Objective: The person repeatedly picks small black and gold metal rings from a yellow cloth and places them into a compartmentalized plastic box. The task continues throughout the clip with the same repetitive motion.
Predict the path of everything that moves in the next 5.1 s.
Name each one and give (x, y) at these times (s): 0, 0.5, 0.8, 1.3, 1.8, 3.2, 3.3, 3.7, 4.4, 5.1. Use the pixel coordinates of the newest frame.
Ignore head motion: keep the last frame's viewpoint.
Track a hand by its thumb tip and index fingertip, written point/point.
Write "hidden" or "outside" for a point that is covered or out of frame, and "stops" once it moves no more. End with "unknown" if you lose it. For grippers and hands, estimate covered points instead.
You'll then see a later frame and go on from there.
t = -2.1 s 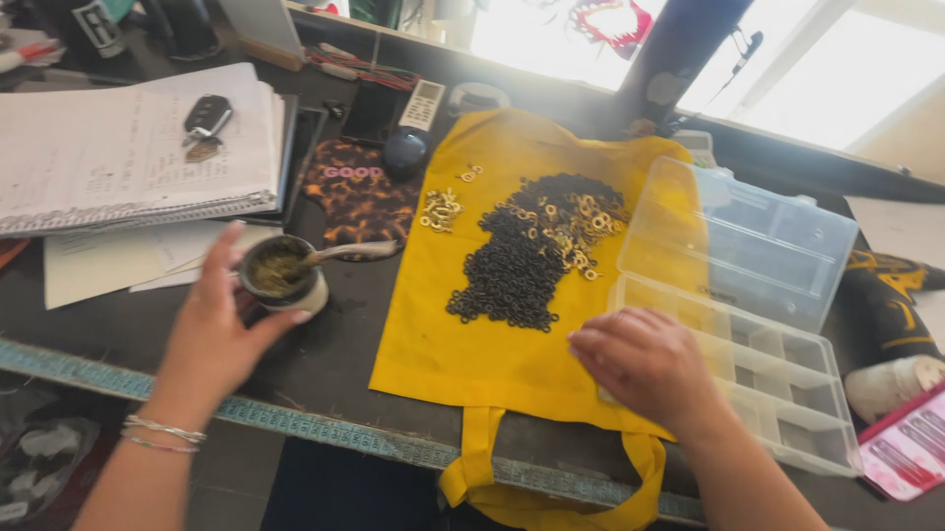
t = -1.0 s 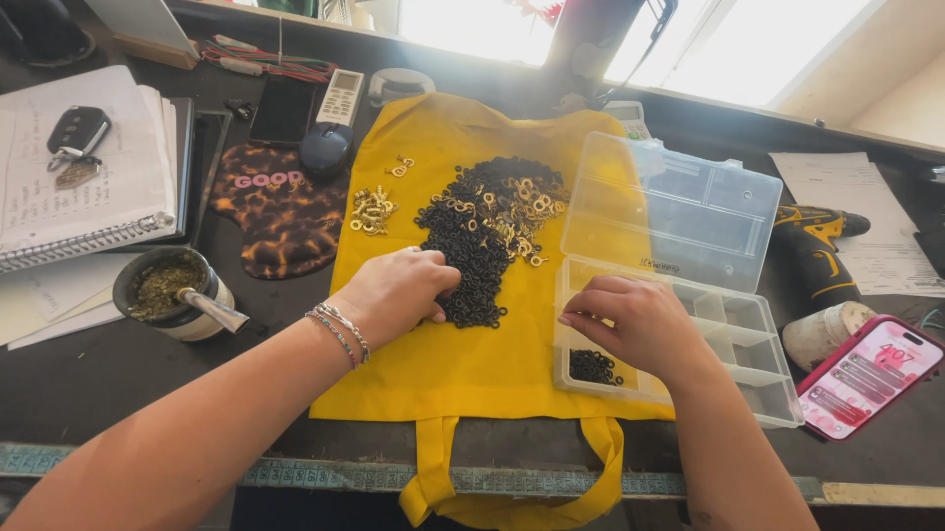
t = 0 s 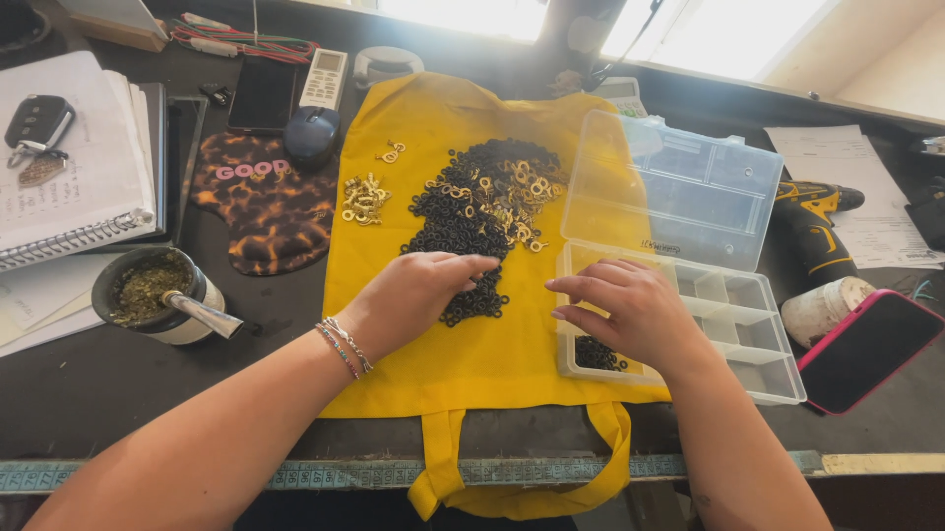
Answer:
small black ring: (475, 279) (527, 327) (607, 341) hidden hidden hidden hidden hidden hidden hidden
small black ring: hidden hidden hidden (467, 305) (522, 327) (529, 322) (541, 333) (583, 343) hidden hidden
small black ring: hidden hidden hidden hidden hidden hidden hidden hidden (512, 304) (594, 345)
left hand: (469, 282)/(489, 265) (525, 334)/(534, 276) (464, 328)/(458, 310) (467, 310)/(455, 299) (526, 332)/(529, 269) (530, 326)/(534, 322) (514, 325)/(517, 315) (469, 311)/(466, 303) (511, 307)/(510, 300) (467, 319)/(468, 310)
right hand: (561, 308)/(552, 292) (542, 332)/(533, 333) (610, 346)/(606, 343) (579, 321)/(580, 312) (534, 334)/(530, 325) (541, 327)/(538, 323) (549, 332)/(546, 330) (589, 347)/(576, 338) (547, 335)/(545, 321) (596, 344)/(592, 340)

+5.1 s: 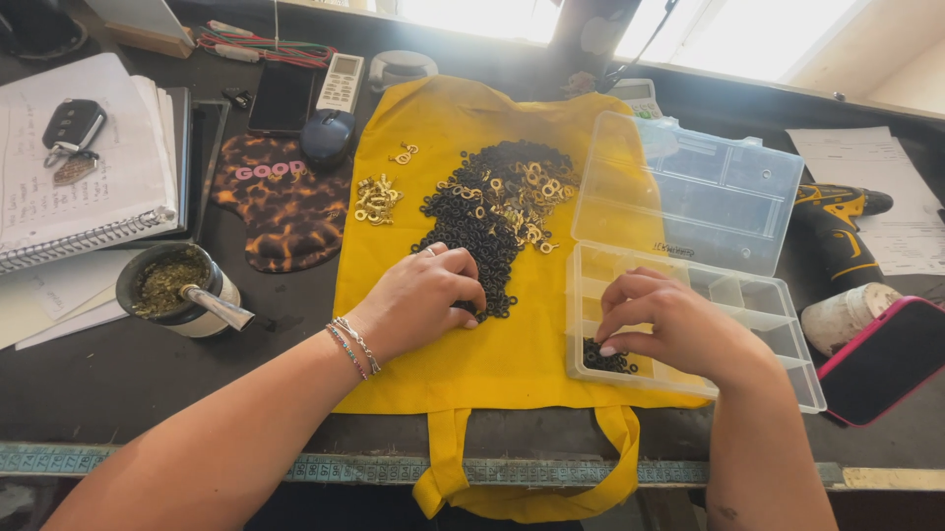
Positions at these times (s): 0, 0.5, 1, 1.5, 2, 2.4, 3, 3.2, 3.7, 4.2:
small black ring: hidden (494, 302) (539, 332) (608, 343) hidden hidden hidden hidden hidden hidden
small black ring: hidden hidden hidden hidden hidden (502, 311) (560, 329) (609, 325) hidden hidden
small black ring: hidden hidden hidden hidden hidden hidden hidden hidden (499, 306) (531, 325)
left hand: (474, 318)/(476, 309) (497, 302)/(490, 302) (542, 338)/(541, 328) (503, 322)/(508, 303) (499, 305)/(487, 298) (507, 306)/(500, 303) (526, 331)/(525, 313) (498, 314)/(500, 296) (499, 313)/(492, 297) (536, 331)/(539, 306)
right hand: (603, 346)/(599, 342) (575, 325)/(573, 311) (550, 338)/(545, 339) (613, 353)/(605, 344) (579, 328)/(578, 321) (562, 331)/(558, 314) (558, 326)/(568, 318) (611, 324)/(620, 322) (577, 319)/(580, 311) (540, 334)/(534, 326)

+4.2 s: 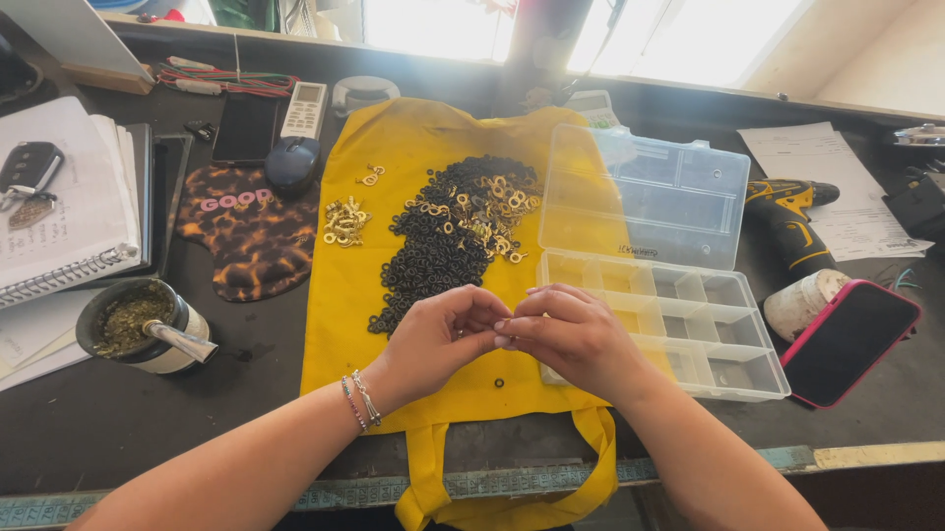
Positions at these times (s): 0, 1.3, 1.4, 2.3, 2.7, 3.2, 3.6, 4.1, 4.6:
small black ring: (502, 333) (508, 332) (521, 337) hidden hidden hidden hidden hidden hidden
small black ring: hidden hidden hidden (466, 313) (497, 320) (564, 346) hidden hidden hidden
small black ring: hidden hidden hidden hidden hidden hidden (456, 325) (501, 349) (569, 341)
left hand: (507, 339)/(509, 313) (509, 336)/(518, 310) (503, 340)/(516, 300) (464, 312)/(465, 306) (494, 327)/(500, 294) (466, 340)/(471, 318) (459, 327)/(446, 321) (511, 344)/(519, 342) (484, 316)/(482, 310)
right hand: (510, 341)/(504, 334) (518, 344)/(516, 336) (523, 341)/(523, 335) (535, 339)/(529, 324) (517, 340)/(513, 320) (564, 345)/(563, 341) (559, 339)/(559, 329) (508, 355)/(503, 349) (574, 344)/(570, 337)

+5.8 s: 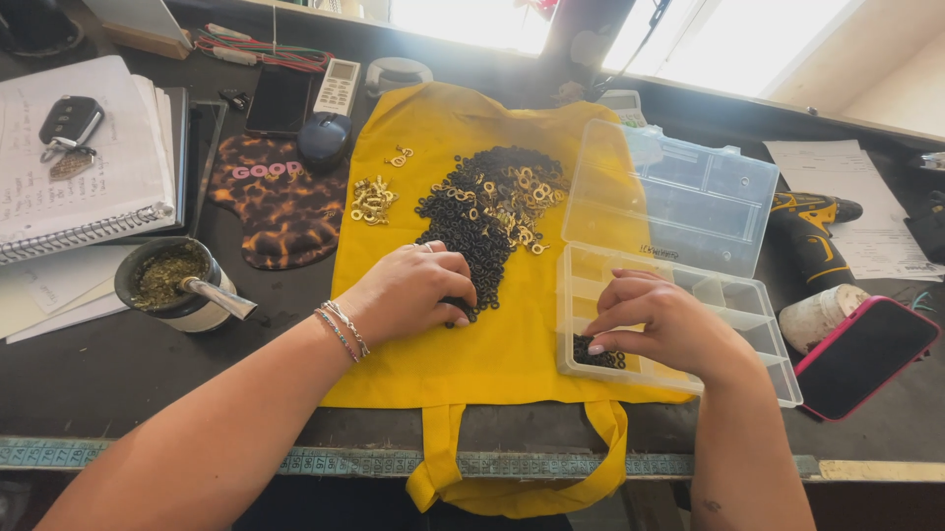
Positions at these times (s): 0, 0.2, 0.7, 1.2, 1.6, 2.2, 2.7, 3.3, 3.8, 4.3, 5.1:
small black ring: hidden (474, 313) (524, 324) (565, 334) (578, 334) hidden hidden hidden hidden hidden hidden
small black ring: hidden hidden hidden hidden hidden (532, 322) (575, 327) hidden hidden hidden hidden
small black ring: hidden hidden hidden hidden hidden hidden hidden hidden (479, 298) (531, 327) (580, 324)
left hand: (469, 317)/(469, 305) (476, 312)/(466, 308) (525, 329)/(533, 300) (494, 321)/(501, 305) (491, 306)/(483, 301) (532, 319)/(531, 318) (502, 312)/(522, 286) (463, 296)/(465, 293) (479, 299)/(478, 289) (533, 326)/(540, 289) (479, 297)/(480, 296)
right hand: (590, 344)/(591, 337) (578, 340)/(576, 324) (538, 341)/(533, 321) (563, 334)/(569, 329) (581, 339)/(577, 328) (536, 330)/(538, 320) (573, 328)/(580, 324) (584, 315)/(580, 310) (549, 326)/(546, 311) (533, 333)/(533, 325) (584, 331)/(579, 321)

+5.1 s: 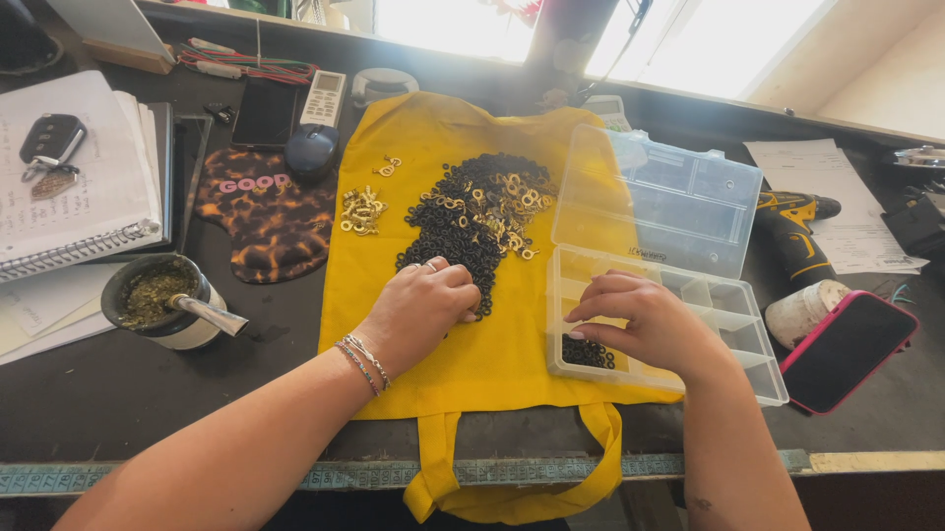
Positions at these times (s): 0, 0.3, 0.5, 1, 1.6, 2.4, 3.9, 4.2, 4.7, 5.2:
small black ring: hidden (480, 308) (510, 325) (546, 337) hidden hidden hidden hidden hidden hidden
small black ring: hidden hidden hidden hidden (451, 321) (541, 332) hidden hidden hidden hidden
small black ring: hidden hidden hidden hidden hidden hidden (534, 336) (580, 343) hidden hidden
left hand: (469, 303)/(470, 303) (481, 308)/(477, 292) (510, 329)/(513, 299) (494, 326)/(508, 300) (454, 323)/(450, 323) (492, 315)/(489, 309) (486, 315)/(498, 304) (466, 305)/(472, 298) (471, 304)/(464, 311) (474, 296)/(462, 295)
right hand: (574, 334)/(569, 325) (556, 339)/(554, 330) (534, 343)/(533, 322) (548, 341)/(549, 338) (571, 336)/(568, 327) (542, 332)/(543, 328) (536, 335)/(539, 333) (579, 347)/(578, 338) (566, 334)/(569, 325) (557, 333)/(556, 324)

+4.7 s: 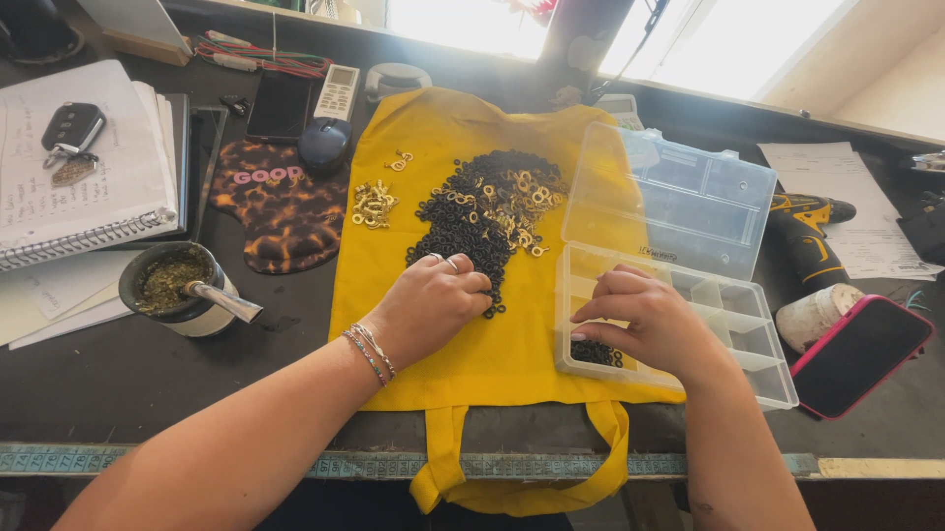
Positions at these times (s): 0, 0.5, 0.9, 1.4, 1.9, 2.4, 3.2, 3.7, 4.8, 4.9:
small black ring: hidden (479, 302) (524, 331) (594, 334) hidden hidden hidden hidden hidden hidden
small black ring: hidden hidden hidden hidden (520, 315) (559, 327) hidden hidden hidden hidden
small black ring: hidden hidden hidden hidden hidden hidden (529, 326) (570, 333) hidden hidden
left hand: (481, 300)/(473, 307) (484, 292)/(471, 291) (532, 324)/(534, 330) (487, 310)/(485, 302) (522, 314)/(514, 310) (504, 318)/(508, 308) (533, 323)/(531, 322) (499, 310)/(508, 302) (536, 320)/(539, 327) (533, 319)/(538, 323)
right hand: (575, 332)/(578, 323) (566, 331)/(565, 322) (530, 341)/(527, 334) (601, 334)/(591, 333) (547, 334)/(547, 309) (561, 329)/(562, 325) (535, 339)/(534, 326) (576, 331)/(577, 329) (534, 337)/(532, 333) (540, 331)/(542, 324)

